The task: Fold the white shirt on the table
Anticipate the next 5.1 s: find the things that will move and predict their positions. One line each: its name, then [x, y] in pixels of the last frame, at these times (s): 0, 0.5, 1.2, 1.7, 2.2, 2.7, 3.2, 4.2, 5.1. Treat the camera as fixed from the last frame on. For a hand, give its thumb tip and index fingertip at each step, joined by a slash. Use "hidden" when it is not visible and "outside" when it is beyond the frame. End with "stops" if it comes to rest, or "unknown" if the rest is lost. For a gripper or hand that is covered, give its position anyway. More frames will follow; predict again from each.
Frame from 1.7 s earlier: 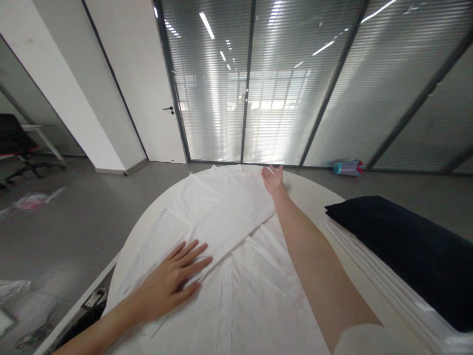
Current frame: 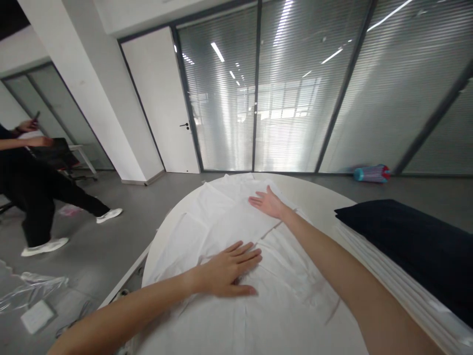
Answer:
white button-up shirt: [242, 254] [240, 253] [245, 259] [242, 264] [239, 257] [249, 259] [251, 254] [245, 258] [246, 260]
left hand: [255, 297]/[265, 258] [255, 289]/[265, 260] [246, 268]/[257, 254] [208, 319]/[227, 289] [230, 213]/[232, 212] [238, 199]/[238, 198] [238, 177]/[236, 177] [231, 187]/[232, 188] [242, 189]/[246, 185]
right hand: [268, 187]/[255, 193] [252, 194]/[243, 204] [281, 194]/[278, 192] [284, 195]/[282, 192] [279, 200]/[279, 196] [282, 227]/[278, 218] [283, 230]/[278, 220] [264, 186]/[263, 185] [263, 176]/[259, 177]

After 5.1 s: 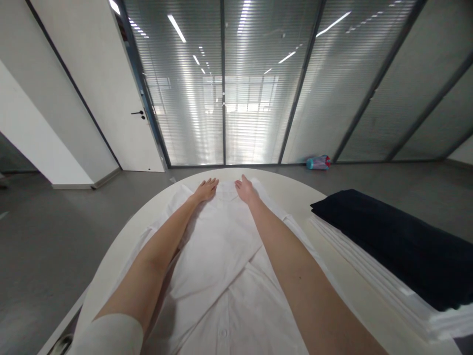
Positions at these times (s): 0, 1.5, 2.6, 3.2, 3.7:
white button-up shirt: [225, 266] [229, 297] [227, 307] [226, 331] [221, 303]
left hand: [215, 188]/[220, 182] outside/[243, 337] outside outside [294, 349]/[309, 343]
right hand: [237, 172]/[233, 173] [253, 184]/[252, 186] [357, 329]/[345, 302] [352, 344]/[346, 321] [276, 216]/[283, 219]

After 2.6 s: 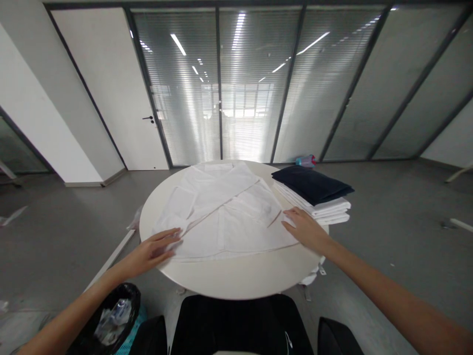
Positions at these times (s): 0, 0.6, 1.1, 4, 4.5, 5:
white button-up shirt: [220, 211] [218, 210] [217, 208] [202, 232] [203, 221] [205, 216]
left hand: [173, 252]/[183, 238] [198, 234]/[204, 226] [247, 217]/[253, 213] unknown
right hand: [283, 221]/[282, 215] [273, 217]/[273, 210] [246, 173]/[250, 175] [221, 167]/[223, 167] [217, 171]/[221, 167] [222, 176]/[226, 172]

